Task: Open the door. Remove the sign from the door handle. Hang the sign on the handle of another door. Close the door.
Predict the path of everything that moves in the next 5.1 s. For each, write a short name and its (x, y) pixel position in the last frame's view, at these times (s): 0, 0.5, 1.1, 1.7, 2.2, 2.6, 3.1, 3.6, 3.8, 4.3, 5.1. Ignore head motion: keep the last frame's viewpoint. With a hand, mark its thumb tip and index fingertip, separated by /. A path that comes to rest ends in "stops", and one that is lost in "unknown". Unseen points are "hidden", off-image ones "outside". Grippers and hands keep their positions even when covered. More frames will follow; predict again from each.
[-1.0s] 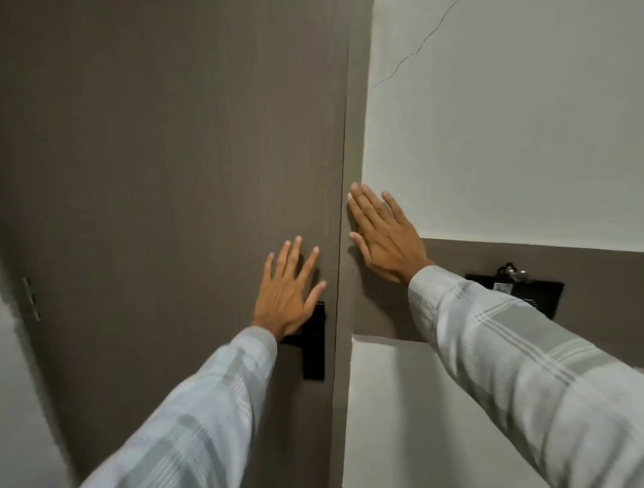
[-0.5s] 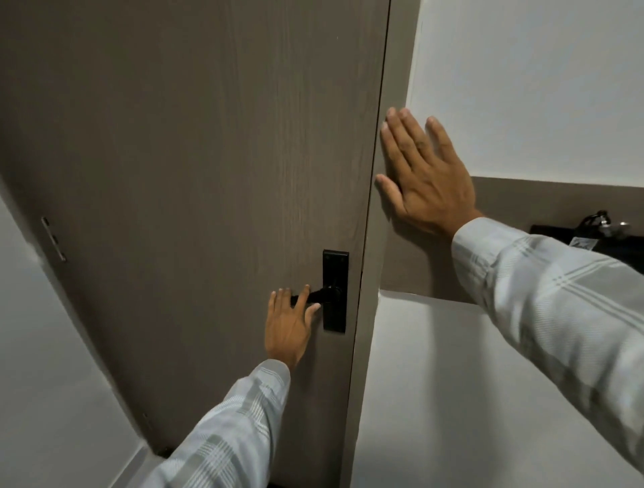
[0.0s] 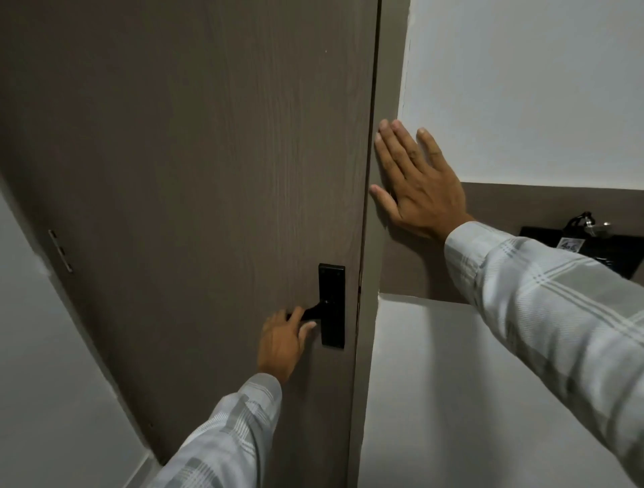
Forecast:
brown wooden door with black handle: (211, 231) (210, 223) (237, 271) hidden outside outside outside outside outside outside hidden
white do-not-disturb sign: hidden hidden (302, 365) (211, 442) outside outside outside outside outside hidden hidden
left hand: (310, 324)/(302, 314) (270, 345)/(275, 327) (224, 411)/(215, 375) outside/(115, 452) outside outside outside outside outside outside/(616, 439) outside
right hand: (374, 182)/(382, 130) (389, 190)/(384, 141) (339, 325)/(322, 279) (232, 430)/(224, 426) outside outside outside outside outside outside outside

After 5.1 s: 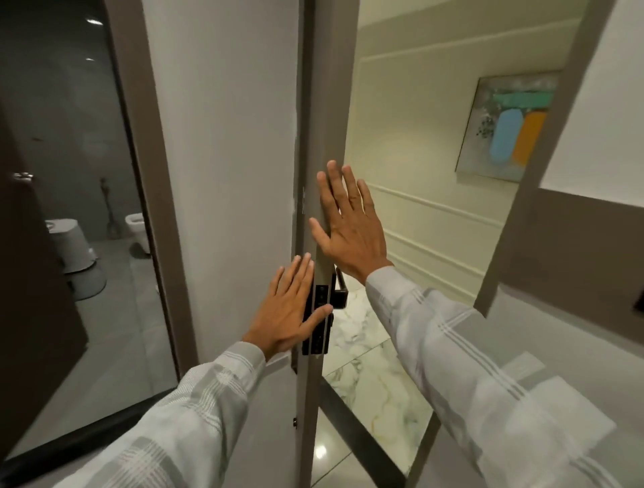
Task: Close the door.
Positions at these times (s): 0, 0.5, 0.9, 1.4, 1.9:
brown wooden door with black handle: (320, 231) (390, 207) (440, 206) (423, 194) (388, 189)
left hand: (328, 303)/(311, 260) (383, 295)/(371, 252) (430, 290)/(419, 258) (441, 281)/(434, 255) (444, 276)/(444, 253)
right hand: (316, 219)/(325, 174) (392, 214)/(406, 174) (461, 213)/(468, 180) (471, 208)/(496, 178) (478, 201)/(508, 176)

